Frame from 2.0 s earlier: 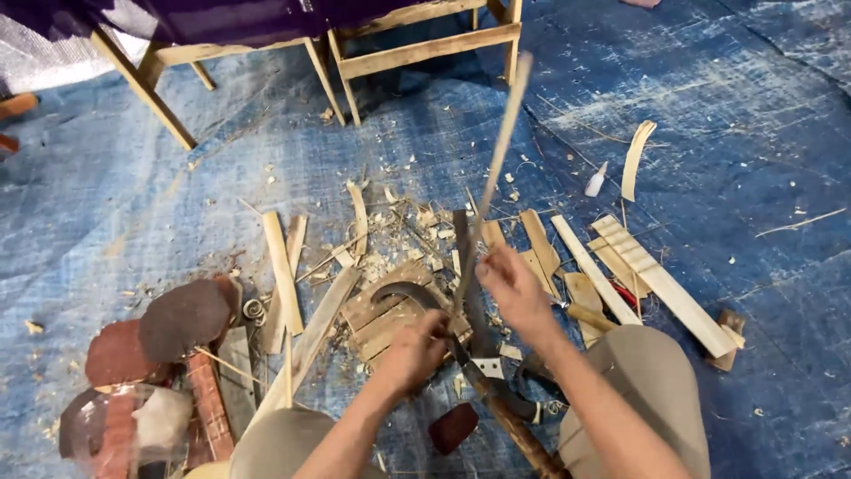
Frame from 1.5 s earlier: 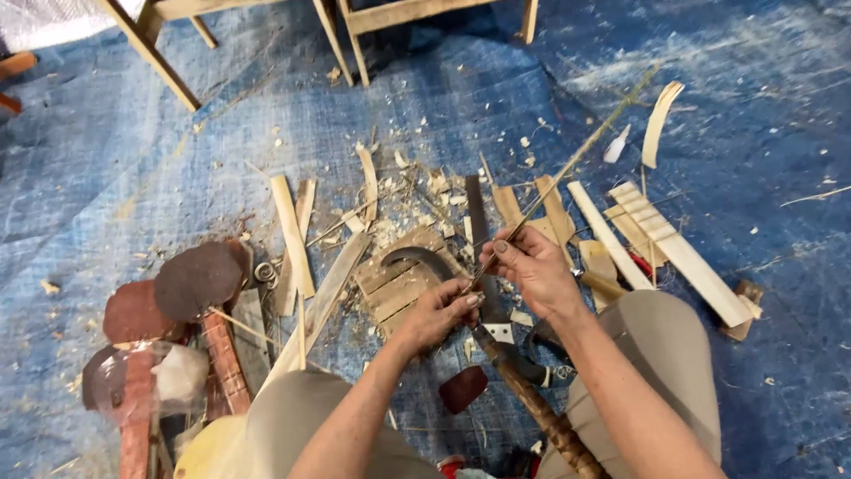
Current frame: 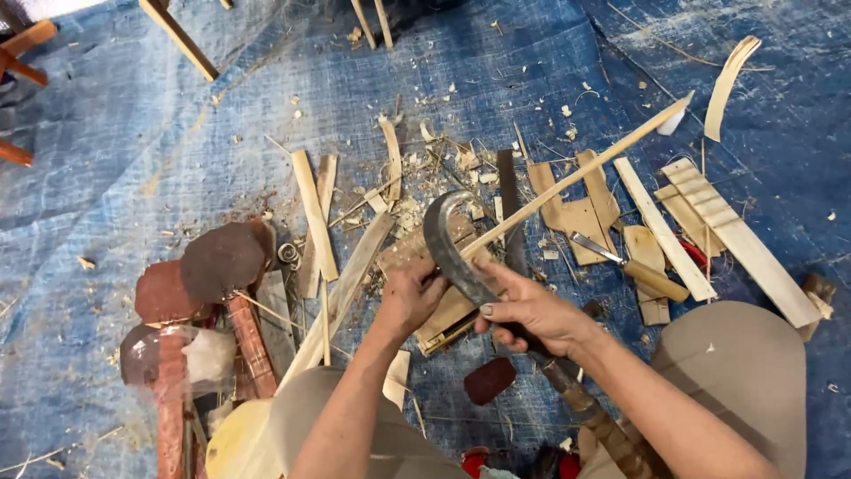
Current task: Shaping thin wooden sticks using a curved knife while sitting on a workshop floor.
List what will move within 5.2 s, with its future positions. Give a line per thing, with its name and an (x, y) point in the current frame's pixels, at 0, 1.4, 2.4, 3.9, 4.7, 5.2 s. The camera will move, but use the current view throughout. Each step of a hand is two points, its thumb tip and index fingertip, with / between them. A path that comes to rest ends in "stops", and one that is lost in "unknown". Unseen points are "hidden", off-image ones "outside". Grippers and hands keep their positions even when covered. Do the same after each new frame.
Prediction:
curved knife with long wooden handle: (535, 349) (563, 327) (575, 325) (554, 330) (626, 322) (590, 347)
long thin bamboo stick: (558, 189) (520, 226) (457, 250) (470, 249) (478, 233) (498, 235)
left hand: (445, 274)/(448, 271) (441, 278)/(441, 269) (408, 281)/(410, 271) (405, 282)/(406, 276) (381, 247)/(380, 231) (470, 247)/(483, 252)
right hand: (481, 307)/(481, 259) (519, 274)/(521, 231) (527, 263)/(531, 224) (500, 283)/(502, 238) (597, 229)/(588, 226) (553, 258)/(535, 238)

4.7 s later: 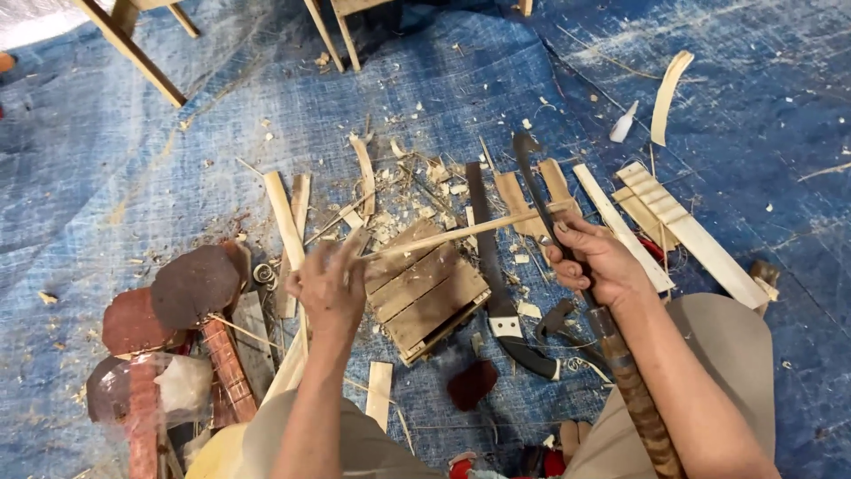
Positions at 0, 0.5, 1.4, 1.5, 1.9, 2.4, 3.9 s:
curved knife with long wooden handle: (594, 306) (561, 328) (577, 350) (604, 341) (594, 345) (588, 355) (579, 345)
long thin bamboo stick: (452, 236) (470, 234) (490, 235) (492, 226) (508, 232) (504, 242) (500, 244)
left hand: (360, 256)/(358, 240) (444, 248)/(457, 253) (488, 234)/(499, 232) (485, 224)/(502, 211) (502, 242)/(504, 218) (513, 242)/(516, 223) (504, 243)/(519, 230)
right hand: (561, 223)/(553, 221) (522, 251)/(505, 235) (545, 298)/(508, 222) (578, 316)/(526, 218) (538, 308)/(526, 213) (524, 291)/(516, 220) (510, 296)/(510, 223)

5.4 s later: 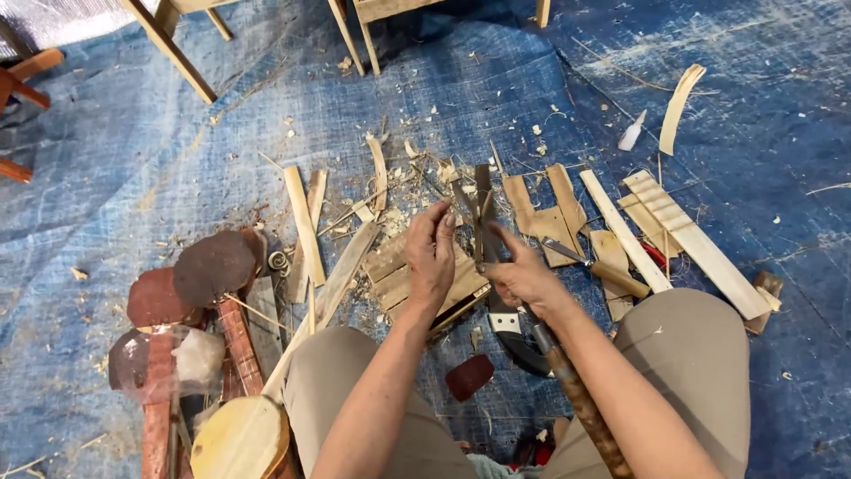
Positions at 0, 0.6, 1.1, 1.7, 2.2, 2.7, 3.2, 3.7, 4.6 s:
curved knife with long wooden handle: (539, 333) (538, 341) (507, 340) (490, 327) (482, 332) (465, 330) (456, 340) stops
long thin bamboo stick: (468, 220) (469, 220) (414, 221) (377, 214) (369, 210) (347, 212) (310, 214) (305, 218) (303, 217)
left hand: (447, 216)/(446, 200) (471, 205)/(469, 192) (387, 177)/(397, 150) (363, 180)/(357, 156) (340, 172)/(352, 152) (322, 174)/(328, 152) (279, 180)/(275, 154) (270, 177)/(264, 151) (279, 175)/(265, 149)
right hand: (476, 263)/(490, 221) (512, 305)/(517, 285) (472, 304)/(465, 290) (451, 312)/(436, 280) (443, 310)/(435, 302) (425, 309)/(416, 306) (414, 318)/(416, 315) (420, 321)/(410, 307) (422, 328)/(415, 302)

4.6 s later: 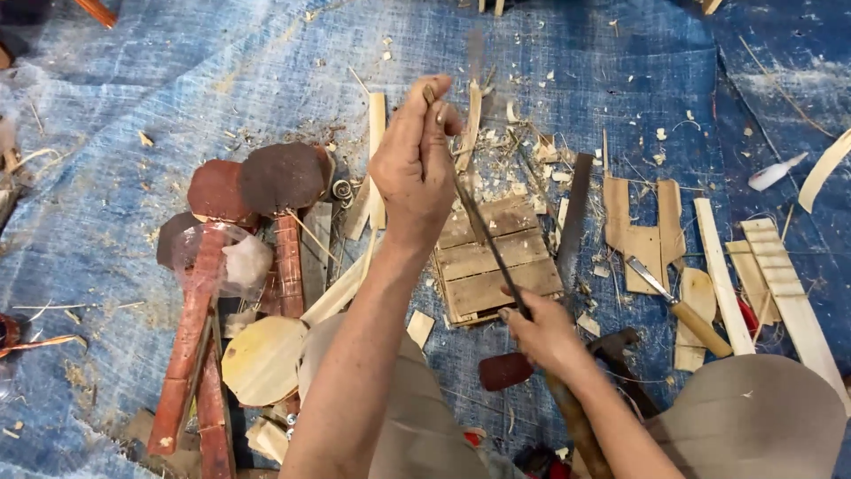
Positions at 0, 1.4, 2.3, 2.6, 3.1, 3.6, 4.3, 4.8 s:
curved knife with long wooden handle: (535, 335) (543, 348) (613, 366) (618, 363) (685, 321) (664, 363) (659, 356) (698, 356)
long thin bamboo stick: (452, 170) (459, 176) (384, 180) (465, 169) (508, 193) (575, 232) (588, 235) (633, 235)
thin pale bamboo sliver: hidden (537, 108) (519, 364) (542, 347) (568, 325) (575, 383) stops
left hand: (439, 111)/(441, 76) (437, 112)/(449, 94) (271, 151)/(283, 123) (457, 121)/(480, 92) (495, 167)/(491, 158) (576, 229)/(596, 220) (569, 242)/(609, 212) (613, 241)/(656, 213)
right hand: (505, 316)/(502, 284) (510, 317)/(505, 301) (587, 312)/(588, 316) (604, 281)/(591, 326) (683, 254)/(666, 259) (617, 329)/(597, 222) (616, 328)/(606, 234) (654, 345)/(650, 238)

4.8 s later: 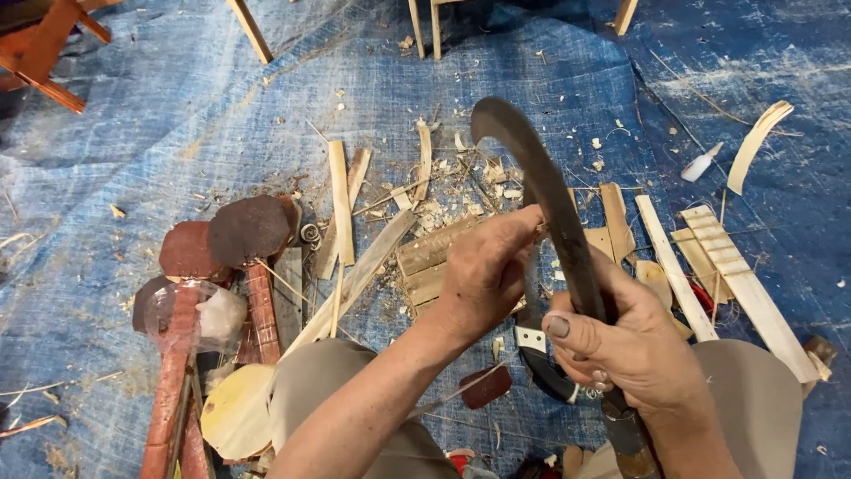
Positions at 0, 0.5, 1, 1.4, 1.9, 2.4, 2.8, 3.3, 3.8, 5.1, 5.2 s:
curved knife with long wooden handle: (596, 326) (616, 334) (610, 325) (604, 324) (597, 331) (617, 337) (624, 328) (508, 369) (498, 395) stops
long thin bamboo stick: (536, 230) (562, 230) (556, 227) (548, 227) (540, 227) (544, 222) (524, 208) (384, 141) (359, 156) (380, 179) (382, 174)
hand saw with black handle: (529, 299) (529, 299) (529, 299) (529, 299) (529, 299) (529, 299) (529, 299) (529, 299) (519, 285) (543, 278) (565, 267)
left hand: (525, 238)/(544, 208) (556, 238)/(568, 202) (555, 227)/(563, 202) (545, 227)/(553, 207) (543, 221)/(548, 218) (543, 220)/(551, 214) (528, 205)/(536, 201) (308, 135)/(306, 127) (286, 143)/(283, 132) (306, 153)/(304, 147) (312, 149)/(309, 143)
right hand: (556, 322)/(548, 230) (573, 294)/(572, 220) (564, 272)/(565, 214) (554, 268)/(555, 215) (539, 266)/(547, 214) (558, 264)/(575, 198) (573, 247)/(595, 211) (463, 315)/(458, 313) (541, 343)/(543, 329) (543, 343)/(562, 332) (556, 341)/(579, 325)

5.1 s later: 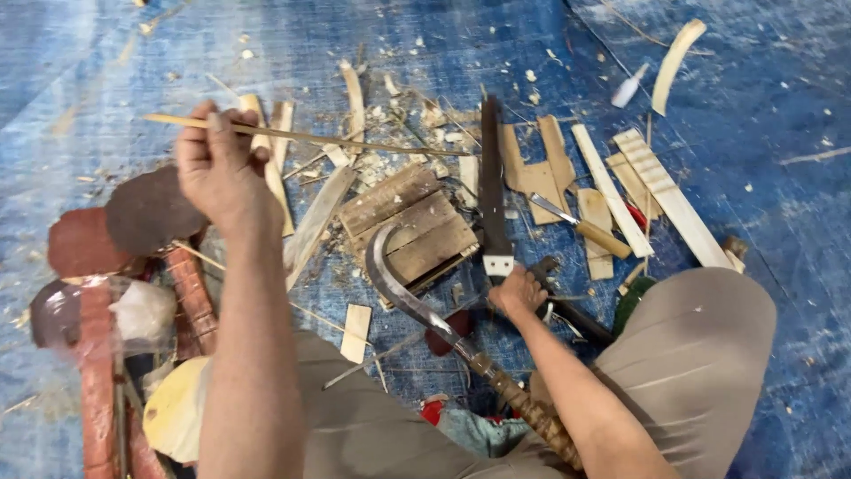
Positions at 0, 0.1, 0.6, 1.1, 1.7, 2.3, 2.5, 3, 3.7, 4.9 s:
curved knife with long wooden handle: (459, 346) (459, 346) (459, 346) (451, 330) (514, 296) (519, 285) (521, 297) (541, 286) stops
long thin bamboo stick: (306, 137) (306, 132) (302, 128) (310, 119) (278, 129) (379, 156) (400, 173) (454, 190) (470, 194) (467, 200)
hand saw with black handle: (495, 224) (514, 210) (567, 211) stops
left hand: (205, 115)/(202, 107) (213, 109)/(207, 101) (214, 106)/(206, 95) (191, 107)/(187, 101) (145, 138)/(124, 138) (366, 150)/(354, 131) (408, 168)/(400, 158) (464, 187)/(459, 179) (471, 185)/(474, 177) (467, 190)/(471, 169)
right hand: (501, 286)/(517, 273) (512, 282)/(532, 263) (492, 253)/(488, 251) (417, 313)/(412, 294) (473, 242)/(466, 245) (450, 242)/(426, 156) (439, 265)/(425, 158) (470, 235)/(461, 154) (483, 229)/(470, 170) (478, 228)/(468, 168)

